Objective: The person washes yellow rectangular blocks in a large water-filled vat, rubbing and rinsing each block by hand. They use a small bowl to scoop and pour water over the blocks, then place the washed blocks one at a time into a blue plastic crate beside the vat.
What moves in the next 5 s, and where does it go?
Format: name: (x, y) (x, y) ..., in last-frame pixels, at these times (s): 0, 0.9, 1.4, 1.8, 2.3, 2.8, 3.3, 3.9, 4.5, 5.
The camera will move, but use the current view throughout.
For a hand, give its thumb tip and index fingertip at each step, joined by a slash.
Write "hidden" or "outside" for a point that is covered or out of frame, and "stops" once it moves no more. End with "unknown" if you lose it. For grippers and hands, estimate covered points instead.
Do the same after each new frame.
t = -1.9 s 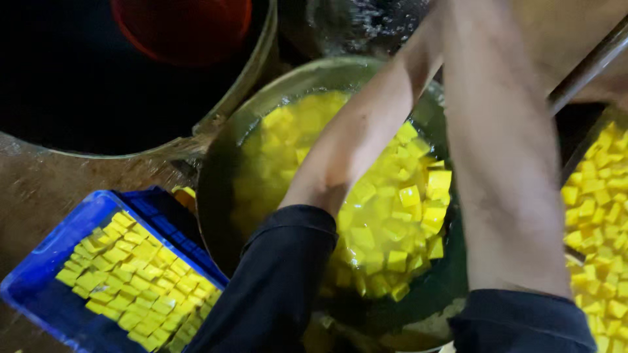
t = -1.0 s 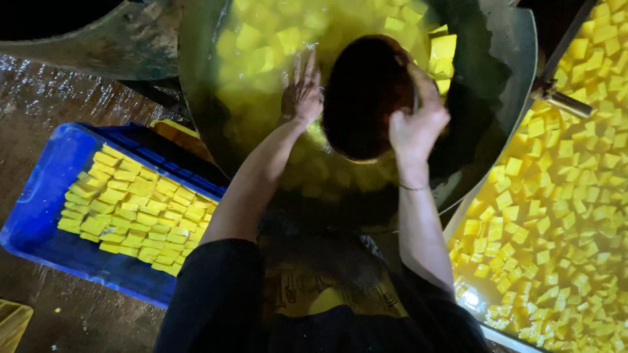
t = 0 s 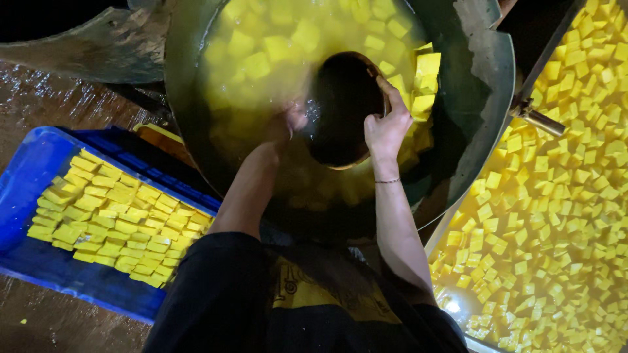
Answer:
dark round scoop bowl: (348, 110) (392, 51) (383, 72) (375, 89) (365, 112) (349, 107) (349, 107) (358, 105) outside outside
left hand: (300, 117)/(299, 90) (304, 94)/(303, 63) (322, 101)/(325, 73) (312, 93)/(319, 72) (309, 104)/(316, 69) (303, 121)/(300, 98) (298, 133)/(292, 119) (305, 101)/(300, 95) (318, 111)/(319, 90) (312, 98)/(318, 81)
right hand: (380, 115)/(380, 78) (481, 76)/(483, 53) unknown

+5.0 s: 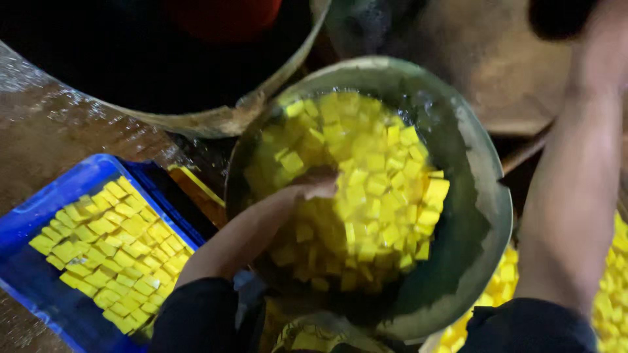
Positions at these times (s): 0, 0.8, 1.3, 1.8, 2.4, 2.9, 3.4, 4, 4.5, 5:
dark round scoop bowl: (561, 16) (369, 217) (370, 209) (370, 209) (392, 189) outside (551, 56) (372, 216) (367, 208) (366, 206)
left hand: (334, 188)/(342, 174) (321, 201)/(331, 178) (307, 220)/(310, 201) (305, 221)/(305, 205) (327, 180)/(330, 165) (345, 194)/(353, 179) (338, 184)/(342, 178) (326, 191)/(334, 171) (317, 201)/(324, 184) (316, 201)/(324, 184)
right hand: (602, 2)/outside (396, 239)/(391, 222) (401, 228)/(396, 213) (399, 227)/(395, 214) (442, 220)/(448, 210) outside (588, 76)/(584, 76) (401, 235)/(394, 224) (392, 221)/(387, 208) (396, 223)/(391, 209)

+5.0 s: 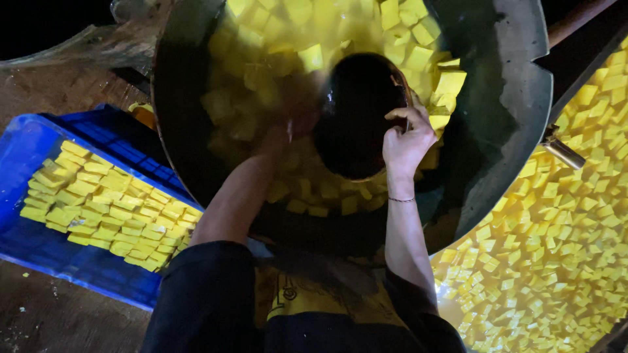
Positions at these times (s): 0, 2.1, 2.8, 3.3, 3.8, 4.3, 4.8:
stack of yellow blocks: hidden hidden hidden (322, 90) (345, 82) (281, 42) (241, 71)
left hand: (306, 114)/(313, 90) (280, 98)/(294, 67) (332, 93)/(346, 69) (326, 88)/(327, 68) (327, 61)/(343, 56) (250, 26)/(276, 10) (198, 64)/(219, 41)
right hand: (399, 131)/(392, 115) (372, 56)/(375, 48) (364, 59)/(363, 57) (364, 78)/(367, 63) (345, 71)/(357, 54) (331, 85)/(339, 77) (305, 91)/(305, 79)

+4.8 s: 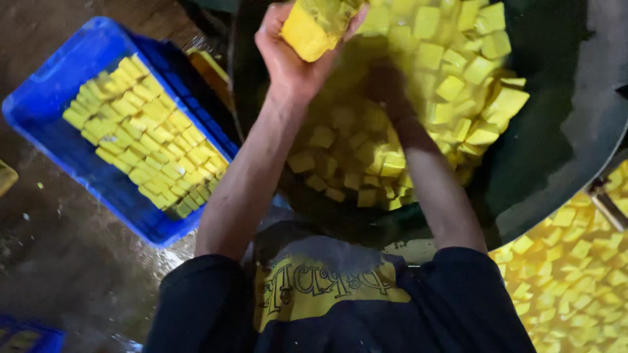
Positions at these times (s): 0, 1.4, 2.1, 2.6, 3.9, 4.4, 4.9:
stack of yellow blocks: (319, 24) (216, 171) hidden hidden hidden hidden hidden
stack of yellow blocks: hidden hidden hidden hidden (388, 71) (329, 64) (243, 54)
left hand: (283, 4)/outside (175, 160)/(212, 149) (333, 124)/(333, 109) (363, 95)/(361, 94) (365, 44)/(396, 29) unknown
right hand: (359, 81)/(363, 70) (192, 183)/(207, 160) (372, 166)/(368, 140) (376, 142)/(385, 148) (394, 49)/(407, 38) (348, 105)/(358, 84) (323, 105)/(326, 89)

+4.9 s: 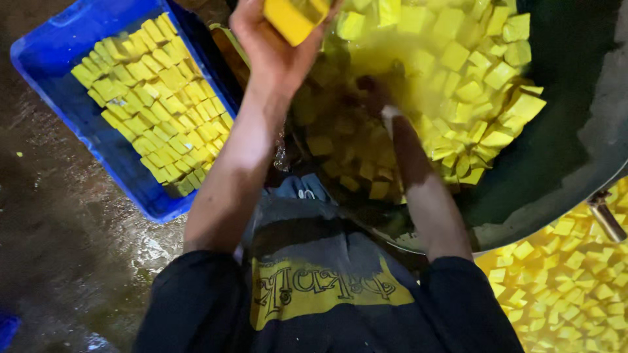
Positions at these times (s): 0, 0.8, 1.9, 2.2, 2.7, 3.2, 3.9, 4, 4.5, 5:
stack of yellow blocks: (295, 17) (221, 164) hidden hidden hidden hidden hidden hidden hidden hidden
stack of yellow blocks: hidden hidden hidden hidden hidden (387, 51) (394, 56) (384, 31) outside (259, 7)
left hand: outside (216, 148)/(238, 125) (313, 101)/(302, 81) (379, 134)/(384, 116) (366, 121)/(367, 99) (396, 27)/(391, 21) (383, 23)/(412, 20) (364, 7)/(395, 1) outside outside
right hand: (345, 94)/(349, 79) (204, 186)/(193, 135) (404, 127)/(415, 111) (401, 125)/(403, 112) (410, 56)/(412, 49) (433, 54)/(436, 45) (407, 40)/(405, 61) (412, 23)/(420, 24) outside (377, 55)/(384, 42)

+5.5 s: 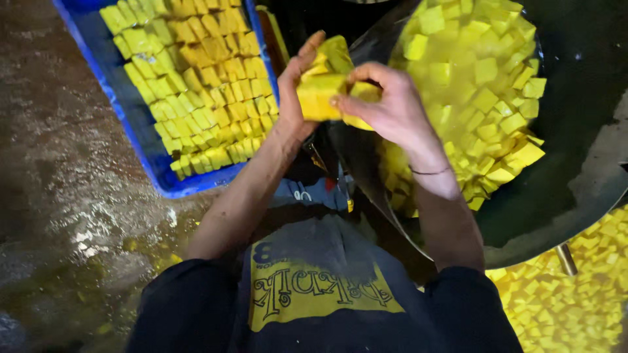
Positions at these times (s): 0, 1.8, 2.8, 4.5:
stack of yellow blocks: hidden hidden (418, 113) (409, 4)
left hand: (307, 59)/(322, 34) (399, 132)/(414, 125) (424, 118)/(425, 119) outside
right hand: (340, 101)/(350, 79) (417, 151)/(419, 140) (471, 80)/(477, 63) (394, 74)/(397, 68)

